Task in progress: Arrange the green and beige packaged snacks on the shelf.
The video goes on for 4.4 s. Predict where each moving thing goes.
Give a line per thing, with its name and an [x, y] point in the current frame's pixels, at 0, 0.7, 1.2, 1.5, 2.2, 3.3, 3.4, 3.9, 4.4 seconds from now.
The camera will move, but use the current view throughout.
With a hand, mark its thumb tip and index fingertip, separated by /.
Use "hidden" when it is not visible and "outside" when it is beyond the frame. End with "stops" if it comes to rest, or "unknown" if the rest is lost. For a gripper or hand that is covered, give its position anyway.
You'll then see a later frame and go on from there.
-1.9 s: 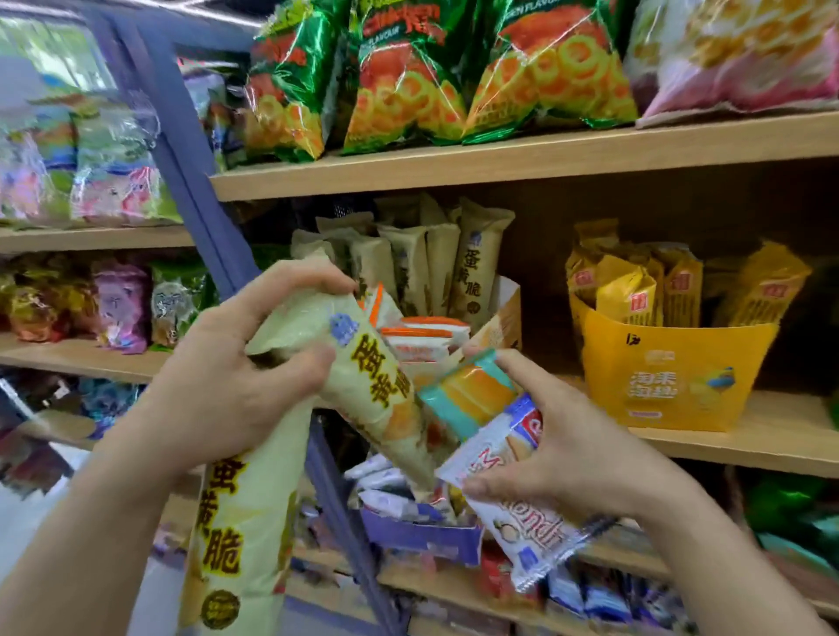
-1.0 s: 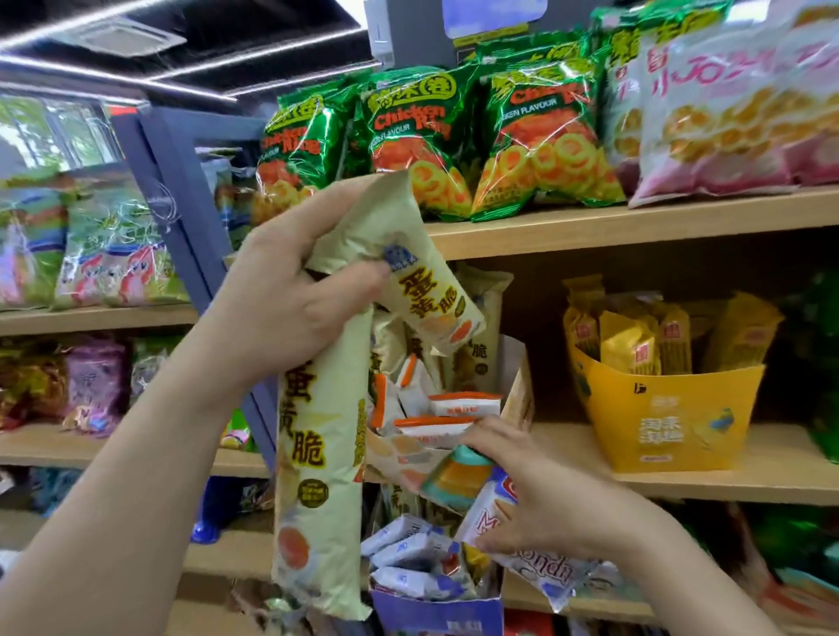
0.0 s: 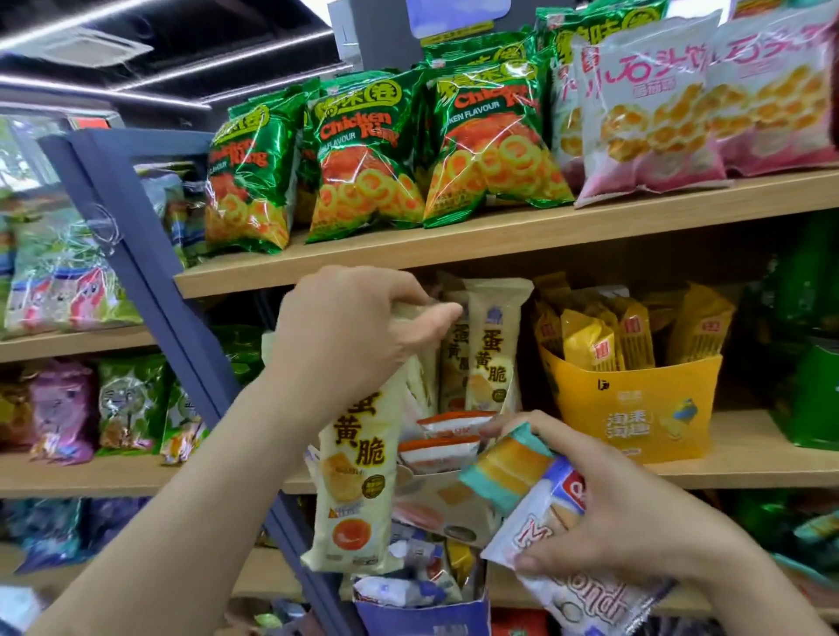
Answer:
beige egg-yolk crisp packet: [361, 439] [409, 331] [445, 334] [451, 364] [458, 363] [462, 354] stops
teal cartoon snack packet: [511, 472] [528, 510] [586, 463] [556, 448] [531, 430] [640, 498] [634, 511] outside outside
white and blue wafer packet: [570, 557] [580, 612] [624, 547] [597, 555] [562, 527] [513, 478] [530, 506] [621, 632] [730, 621]
left hand: [463, 296]/[431, 300] [392, 112]/[398, 164] [436, 297]/[455, 232] [443, 306]/[481, 258] [442, 340]/[452, 312] [546, 531]/[559, 472] [612, 589]/[603, 511] outside outside
right hand: [523, 583]/[484, 430] [601, 631]/[531, 411] [614, 567]/[589, 374] [555, 551]/[542, 394] [503, 507]/[536, 379] [630, 471]/[621, 444] [636, 498]/[668, 412] [818, 608]/outside outside/[740, 620]

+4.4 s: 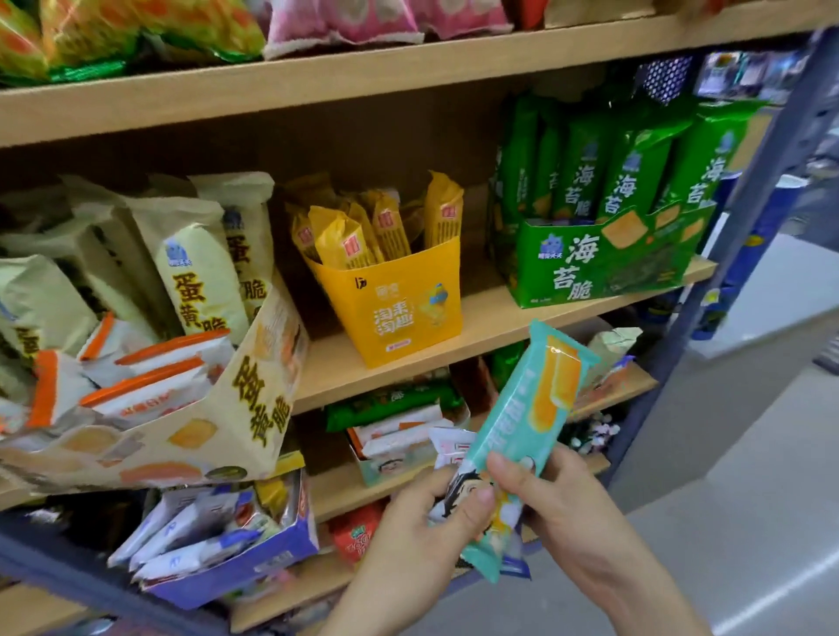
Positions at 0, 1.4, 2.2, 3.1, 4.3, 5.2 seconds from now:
teal cartoon snack packet: [522, 439] [445, 330] [265, 386] [262, 354] [492, 298] [506, 310]
white and blue wafer packet: [456, 452] [517, 406] [342, 415] [328, 380] [539, 353] [571, 340]
beige cardboard display box: [164, 433] [164, 433] [190, 450] [194, 416] [127, 361] [127, 361]
yellow cardboard display box: [396, 304] [396, 304] [396, 304] [396, 304] [398, 304] [426, 328]
yellow snack stick packet: [341, 240] [341, 240] [341, 240] [341, 240] [341, 240] [427, 247]
left hand: [502, 481]/[510, 469] [451, 408]/[426, 410] [146, 373]/[159, 350] [128, 410]/[126, 393] [430, 262]/[407, 262] [447, 275]/[441, 178]
right hand: [483, 463]/[470, 449] [461, 289]/[435, 321] [256, 356]/[236, 340] [241, 330]/[233, 317] [500, 273]/[485, 269] [497, 291]/[486, 266]

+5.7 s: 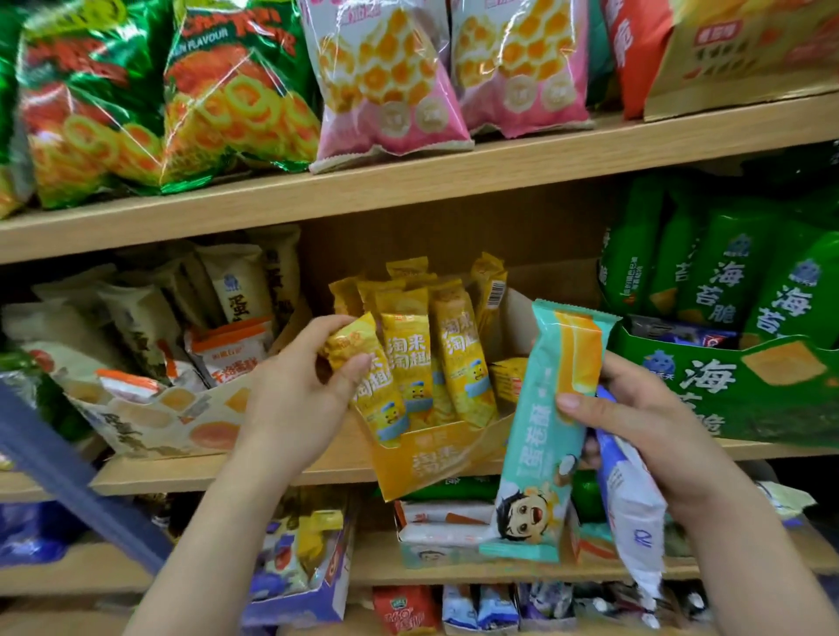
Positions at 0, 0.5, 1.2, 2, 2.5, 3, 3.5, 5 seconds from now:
teal cartoon snack packet: [551, 430] [548, 446] [597, 425] [503, 509] [573, 442] [581, 425] [561, 429] [552, 459]
white and blue wafer packet: [632, 501] [634, 505] [684, 506] [599, 558] [652, 509] [656, 496] [637, 493] [636, 515]
yellow cardboard display box: [443, 452] [443, 452] [443, 452] [390, 467] [409, 468] stops
yellow snack stick packet: [368, 380] [394, 401] [308, 362] stops
yellow snack stick packet: [488, 299] [488, 299] [488, 299] [488, 299] [480, 353] [471, 333] [455, 356] hidden
yellow snack stick packet: [510, 378] [510, 378] [474, 373] [442, 368] [469, 432] [469, 432] [469, 432] [451, 381]
left hand: [363, 351]/[358, 318] [440, 341]/[433, 305] [517, 398]/[568, 363] [409, 357]/[460, 341] [518, 305]/[512, 283] [469, 287]/[481, 260] [491, 289]/[464, 313] [459, 317]/[449, 303]
right hand: [562, 410]/[537, 371] [543, 412]/[523, 387] [606, 403]/[598, 386] [488, 473]/[471, 446] [569, 388]/[543, 356] [583, 376]/[565, 374] [561, 376]/[540, 381] [545, 402]/[511, 375]

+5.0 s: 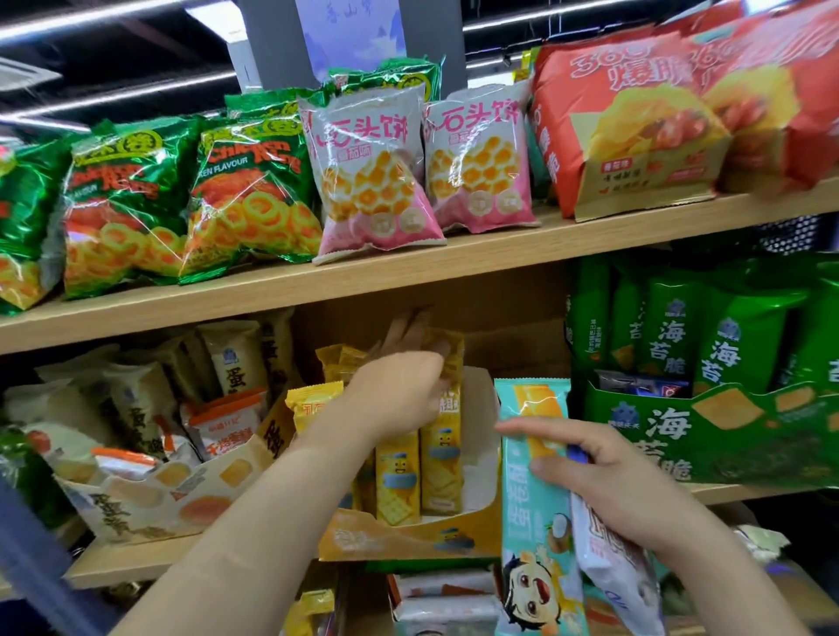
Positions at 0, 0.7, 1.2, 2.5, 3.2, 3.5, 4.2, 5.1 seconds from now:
teal cartoon snack packet: [537, 509] [539, 493] [540, 494] [502, 504] [500, 503] [501, 514] [451, 521] [415, 504]
white and blue wafer packet: [616, 557] [610, 535] [612, 525] [576, 561] [576, 561] [581, 570] [511, 577] [477, 562]
yellow cardboard display box: [406, 535] [406, 535] [406, 535] [406, 535] [406, 535] [406, 535] [406, 535] [388, 516]
yellow snack stick packet: [442, 439] [457, 417] [457, 417] [457, 417] [457, 417] [457, 417] [457, 417] hidden
yellow snack stick packet: hidden [438, 444] [436, 437] [371, 433] [433, 458] [423, 441] hidden hidden
left hand: [447, 379]/[437, 366] [482, 387]/[448, 336] [457, 387]/[459, 329] [422, 331]/[404, 312] [469, 378]/[429, 378] [382, 505]/[398, 424] [351, 406]/[340, 348] [338, 389]/[372, 354]
right hand: [527, 455]/[494, 430] [533, 450]/[496, 433] [533, 453]/[494, 420] [507, 449]/[474, 420] [502, 444]/[465, 423] [497, 448]/[457, 423] [451, 476]/[412, 443] [419, 442]/[394, 438]

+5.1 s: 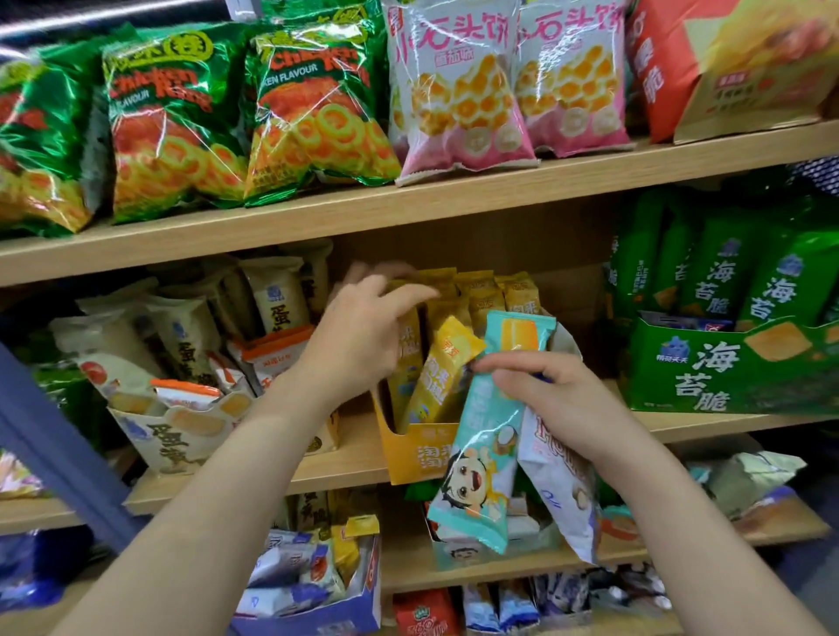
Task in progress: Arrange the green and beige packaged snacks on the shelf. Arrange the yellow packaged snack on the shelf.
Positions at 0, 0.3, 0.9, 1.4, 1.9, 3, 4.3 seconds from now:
teal cartoon snack packet: [492, 426] [471, 419] [438, 471] [345, 614] outside [489, 512] [500, 509]
white and blue wafer packet: [558, 475] [522, 480] [388, 584] outside outside [360, 612] [451, 555]
yellow cardboard display box: [439, 446] [422, 447] [433, 437] [477, 434] stops
yellow snack stick packet: [443, 374] [411, 381] [401, 362] [416, 365] stops
left hand: [399, 323]/[435, 288] [429, 357]/[436, 329] [430, 386]/[426, 328] outside/[381, 587] outside/[299, 612] [386, 633]/[399, 598] [470, 562]/[449, 535]
right hand: [491, 371]/[470, 365] [480, 380]/[454, 341] [447, 422]/[514, 326] [471, 490]/[443, 493] outside/[298, 605] [510, 532]/[502, 506] [465, 556]/[481, 504]

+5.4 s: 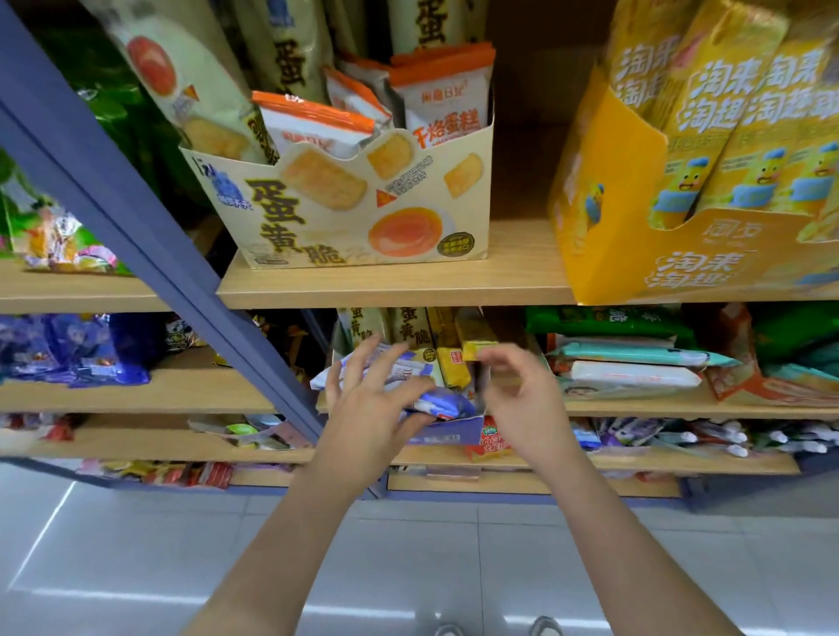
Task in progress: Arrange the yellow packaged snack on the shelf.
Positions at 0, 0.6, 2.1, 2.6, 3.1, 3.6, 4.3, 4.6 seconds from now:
white and blue wafer packet: [422, 393] [418, 406] [364, 367] [364, 367] [364, 367] [364, 367] hidden hidden
yellow snack stick packet: [476, 336] hidden [567, 411] [603, 420] outside outside outside outside
yellow snack stick packet: [450, 348] [450, 348] [527, 387] [522, 458] [599, 452] outside outside outside
left hand: [425, 425]/[431, 395] [417, 428]/[418, 400] [469, 367]/[448, 345] [518, 411]/[511, 388] [785, 336]/[662, 322] outside outside unknown
right hand: [482, 384]/[469, 351] [429, 384]/[460, 348] [582, 465]/[588, 440] [650, 533]/[633, 463] unknown

